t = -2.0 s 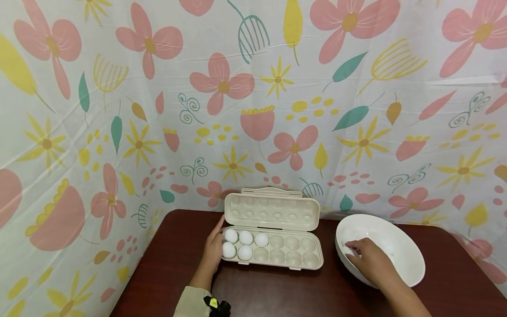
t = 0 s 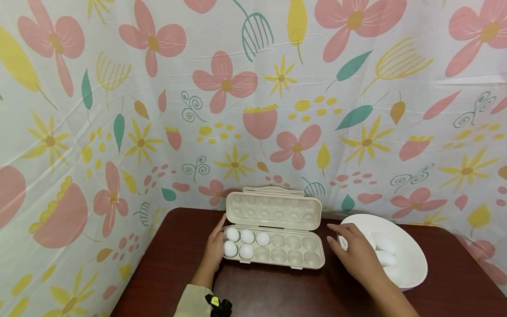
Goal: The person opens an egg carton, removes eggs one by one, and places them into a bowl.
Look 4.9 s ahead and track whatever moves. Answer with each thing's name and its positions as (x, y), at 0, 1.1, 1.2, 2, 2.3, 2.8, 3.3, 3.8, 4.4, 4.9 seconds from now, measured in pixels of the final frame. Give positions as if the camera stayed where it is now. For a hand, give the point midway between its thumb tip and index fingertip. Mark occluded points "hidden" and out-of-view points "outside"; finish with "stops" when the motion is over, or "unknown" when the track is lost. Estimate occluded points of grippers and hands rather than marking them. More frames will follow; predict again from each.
right hand: (336, 231) (307, 239) (304, 240) (286, 241) (280, 241) (274, 240) stops

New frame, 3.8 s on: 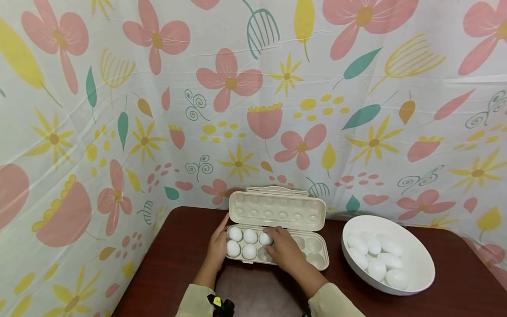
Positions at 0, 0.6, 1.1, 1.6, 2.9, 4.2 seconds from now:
white egg: (265, 239) (266, 238) (267, 238) (273, 236) (303, 234) (351, 235)
right hand: (272, 238) (273, 238) (275, 238) (279, 236) (311, 235) (360, 236)

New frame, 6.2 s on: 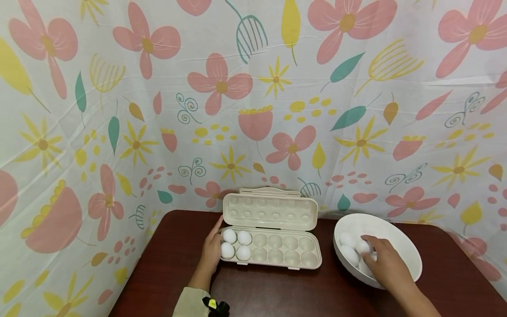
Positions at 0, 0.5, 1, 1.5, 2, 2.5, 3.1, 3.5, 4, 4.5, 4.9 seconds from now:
right hand: (372, 246) (371, 247) (371, 248) (370, 250) (370, 250) (370, 248) (369, 242) (362, 239) (349, 235) (329, 237) (315, 236)

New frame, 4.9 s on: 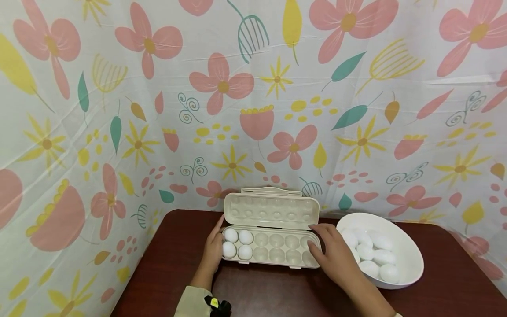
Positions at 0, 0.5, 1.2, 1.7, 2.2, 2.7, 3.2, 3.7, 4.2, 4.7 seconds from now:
right hand: (317, 235) (297, 238) (277, 243) (264, 244) (252, 245) (249, 246) (249, 250) (250, 250) (251, 250) (253, 248)

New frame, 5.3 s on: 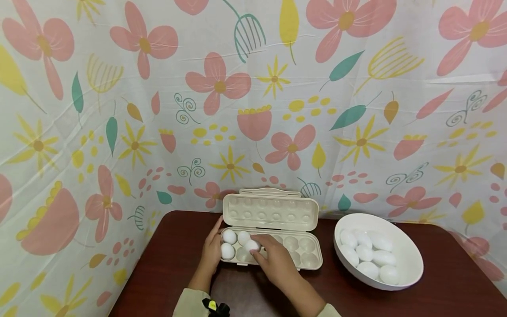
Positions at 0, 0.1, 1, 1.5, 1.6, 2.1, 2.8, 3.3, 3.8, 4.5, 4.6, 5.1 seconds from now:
white egg: (252, 247) (254, 246) (274, 243) (290, 241) (293, 241) (314, 242) (338, 243) (359, 247) (376, 252) (396, 257) (397, 258) (400, 261)
right hand: (259, 245) (260, 244) (280, 242) (297, 242) (300, 242) (321, 241) (347, 243) (368, 247) (382, 251) (401, 257) (403, 258) (406, 260)

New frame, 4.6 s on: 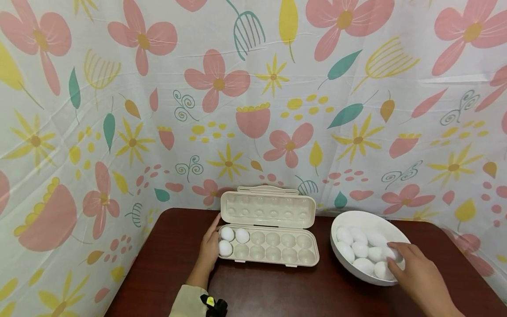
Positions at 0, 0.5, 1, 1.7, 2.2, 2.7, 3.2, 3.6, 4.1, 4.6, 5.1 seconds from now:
right hand: (397, 254) (400, 256) (401, 259) (396, 259) (393, 259) (393, 258) (392, 257) (393, 249) (381, 239) (363, 232) (341, 233)

